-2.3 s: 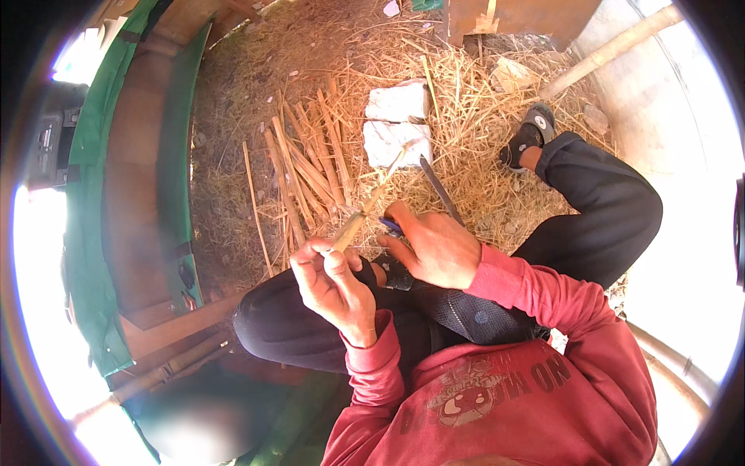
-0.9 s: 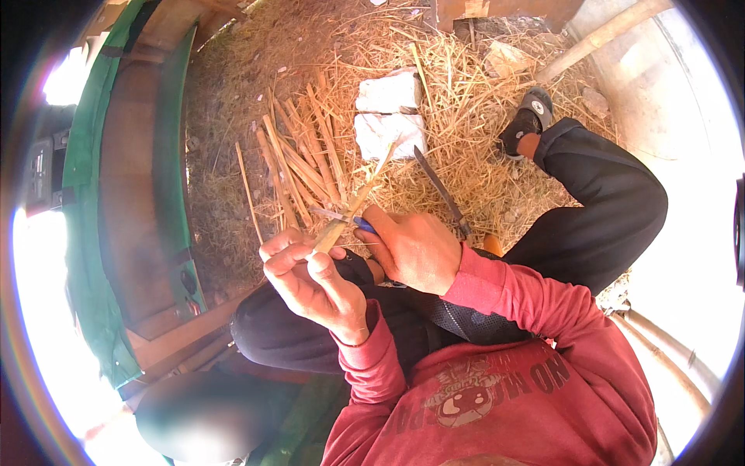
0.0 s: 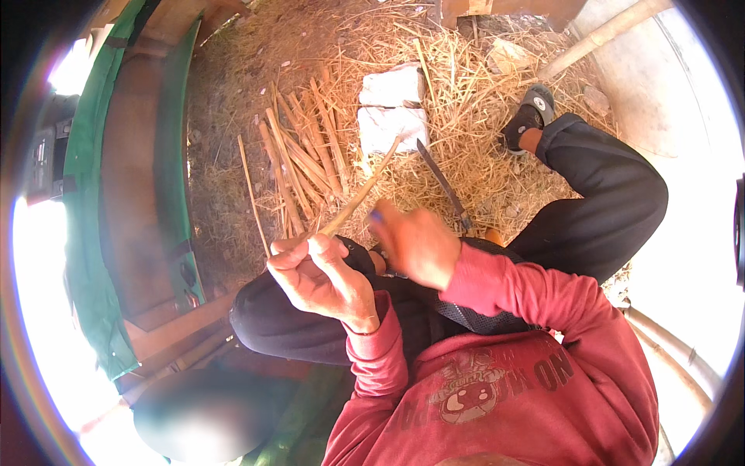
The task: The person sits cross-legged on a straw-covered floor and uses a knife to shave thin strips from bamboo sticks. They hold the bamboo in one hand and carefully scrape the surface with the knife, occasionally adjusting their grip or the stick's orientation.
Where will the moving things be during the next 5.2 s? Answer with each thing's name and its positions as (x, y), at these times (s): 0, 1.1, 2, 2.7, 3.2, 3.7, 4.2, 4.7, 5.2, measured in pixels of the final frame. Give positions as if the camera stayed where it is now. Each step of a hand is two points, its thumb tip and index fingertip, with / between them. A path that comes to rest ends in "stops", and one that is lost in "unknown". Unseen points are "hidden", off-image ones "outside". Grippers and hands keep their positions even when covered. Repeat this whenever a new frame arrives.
bamboo stick: (359, 198) (361, 198) (355, 205) (355, 205) (351, 208) (350, 207) (346, 211) (347, 204) (341, 213)
blue utility knife: (376, 217) (389, 199) (386, 203) (373, 221) (365, 220) (361, 219) (375, 213) (382, 192) (373, 200)
left hand: (312, 235)/(307, 249) (316, 231)/(309, 250) (306, 241)/(303, 250) (318, 251)/(312, 251) (311, 255)/(302, 257) (300, 257)/(299, 259) (298, 248)/(301, 264) (293, 243)/(297, 261) (296, 242)/(298, 260)
right hand: (371, 231)/(383, 224) (385, 207)/(396, 201) (382, 200)/(395, 195) (373, 241)/(376, 228) (369, 230)/(376, 216) (369, 222)/(376, 211) (368, 228)/(377, 216) (380, 205)/(383, 191) (371, 210)/(377, 197)

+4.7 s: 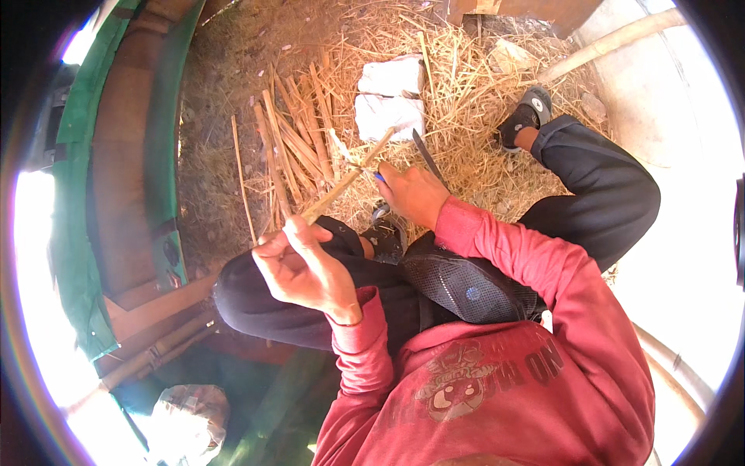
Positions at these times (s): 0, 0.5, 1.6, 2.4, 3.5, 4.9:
bamboo stick: (346, 182) (339, 190) (341, 206) (336, 210) (336, 188) (343, 198)
blue utility knife: (378, 177) (369, 184) (384, 178) (383, 162) (366, 178) (367, 181)
left hand: (288, 219)/(289, 238) (290, 217)/(290, 236) (287, 221)/(299, 233) (283, 196)/(289, 215) (279, 185)/(278, 203) (295, 218)/(290, 233)
right hand: (375, 190)/(380, 177) (367, 194)/(373, 181) (378, 185)/(387, 177) (372, 169)/(376, 161) (361, 185)/(368, 172) (365, 194)/(374, 186)

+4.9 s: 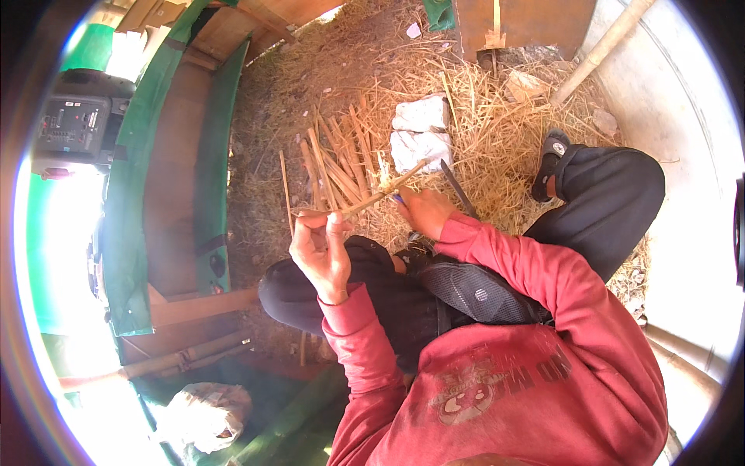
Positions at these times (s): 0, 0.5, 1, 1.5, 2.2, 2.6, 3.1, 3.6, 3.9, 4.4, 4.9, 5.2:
bamboo stick: (372, 199) (371, 207) (376, 214) (373, 210) (377, 211) (390, 211) (388, 211) (388, 216) (383, 208) (345, 136) (337, 134) (335, 138)
blue utility knife: (397, 198) (387, 206) (410, 207) (388, 213) (391, 210) (415, 205) (415, 199) (415, 207) (414, 203) (446, 236) (459, 264) (459, 264)
machete: (461, 195) (461, 195) (461, 195) (461, 195) (461, 195) (461, 195) (461, 195) (461, 195) (461, 195) (461, 195) (453, 198) (456, 177)
left hand: (335, 213)/(331, 225) (341, 222)/(335, 230) (342, 232)/(336, 237) (342, 228)/(338, 235) (344, 228)/(340, 236) (351, 227)/(347, 233) (348, 231)/(344, 235) (351, 241)/(345, 245) (345, 232)/(340, 239) (308, 90)/(299, 98) (304, 99)/(296, 104) (305, 102)/(298, 105)
right hand: (395, 209)/(403, 203) (383, 218)/(389, 207) (403, 218)/(410, 211) (392, 223)/(396, 213) (390, 221)/(395, 211) (406, 208)/(412, 198) (403, 213)/(410, 204) (409, 217)/(411, 207) (411, 207)/(417, 201) (437, 224)/(443, 219) (470, 231)/(479, 225) (485, 197)/(488, 190)

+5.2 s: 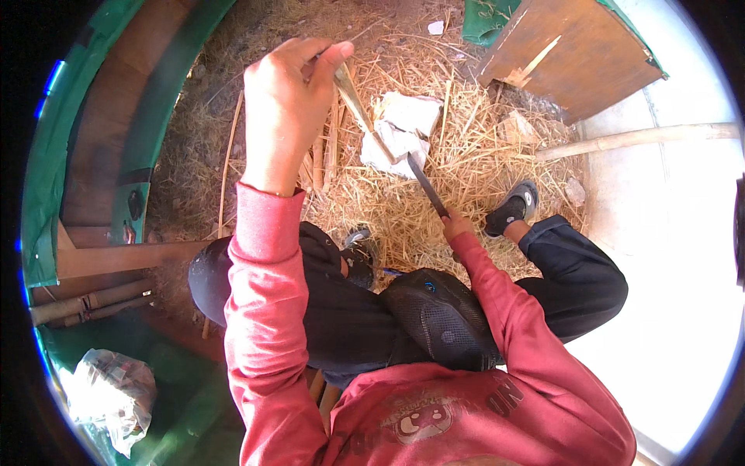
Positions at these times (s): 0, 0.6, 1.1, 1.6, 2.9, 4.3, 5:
bamboo stick: (360, 113) (372, 134) (366, 144) (360, 146) (406, 157) (398, 130) (390, 123)
machete: (432, 193) (401, 202) (388, 194) (390, 199) (430, 191) (452, 172) (433, 132)
left hand: (350, 50)/(334, 49) (366, 59)/(351, 52) (366, 61)/(353, 54) (340, 67)/(335, 62) (366, 104)/(345, 82) (371, 85)/(364, 79) (383, 75)/(376, 68)
right hand: (443, 219)/(447, 212) (418, 198)/(414, 189) (416, 195)/(416, 185) (406, 194)/(409, 199) (405, 195)/(414, 203) (421, 183)/(429, 191) (414, 161)/(414, 169)

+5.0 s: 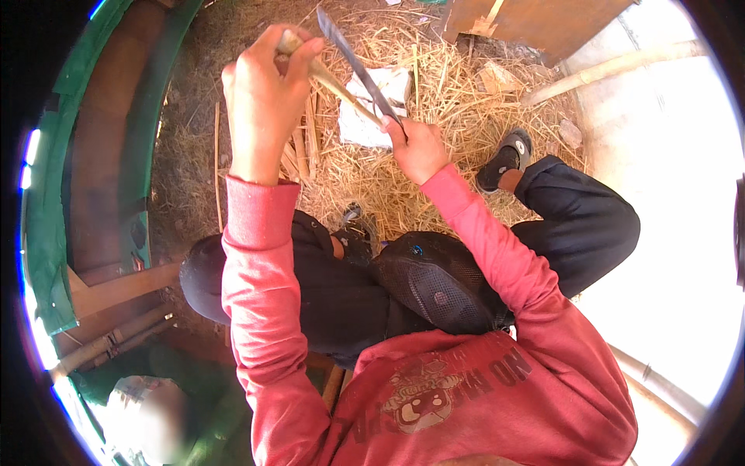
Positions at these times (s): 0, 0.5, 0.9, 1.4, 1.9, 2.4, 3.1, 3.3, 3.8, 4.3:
bamboo stick: (335, 87) (329, 87) (325, 83) (318, 90) (307, 89) (295, 95) (326, 82) (329, 81) (333, 84) (327, 87)
machete: (368, 82) (381, 102) (401, 127) (410, 135) (411, 136) (411, 141) (364, 59) (347, 68) (323, 73) (335, 89)
left hand: (316, 44)/(310, 40) (308, 41)/(299, 40) (312, 40)/(301, 38) (291, 39)/(281, 38) (273, 45)/(261, 50) (251, 50)/(236, 47) (298, 44)/(271, 40) (295, 47)/(274, 38) (269, 54)/(262, 65) (264, 54)/(258, 68)
right hand: (388, 125)/(393, 134) (397, 127)/(407, 142) (414, 150)/(416, 167) (414, 159)/(425, 170) (418, 162)/(432, 169) (423, 166)/(426, 183) (395, 131)/(382, 130) (383, 147)/(371, 137) (351, 156)/(354, 154) (369, 148)/(366, 145)

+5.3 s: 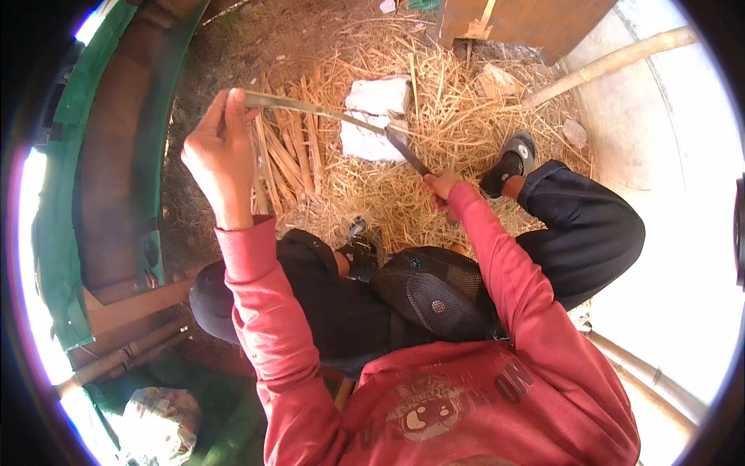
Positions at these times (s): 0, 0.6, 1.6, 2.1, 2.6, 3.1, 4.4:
bamboo stick: (317, 110) (293, 118) (319, 143) (330, 143) stops
blue utility knife: hidden (400, 263) (354, 171) (313, 187) (353, 182) (319, 190) (318, 188)
machete: (411, 158) (443, 167) stops
left hand: (240, 93)/(228, 92) (243, 99)/(236, 100) (278, 178)/(270, 171) (289, 186)/(277, 186) (282, 181)/(273, 177) (281, 189)/(271, 186) (277, 184)/(272, 178)
right hand: (429, 178)/(432, 185) (410, 275)/(408, 265) (365, 206)/(370, 179) (331, 215)/(327, 183) (357, 204)/(367, 192) (336, 207)/(343, 190) (327, 204)/(339, 191)

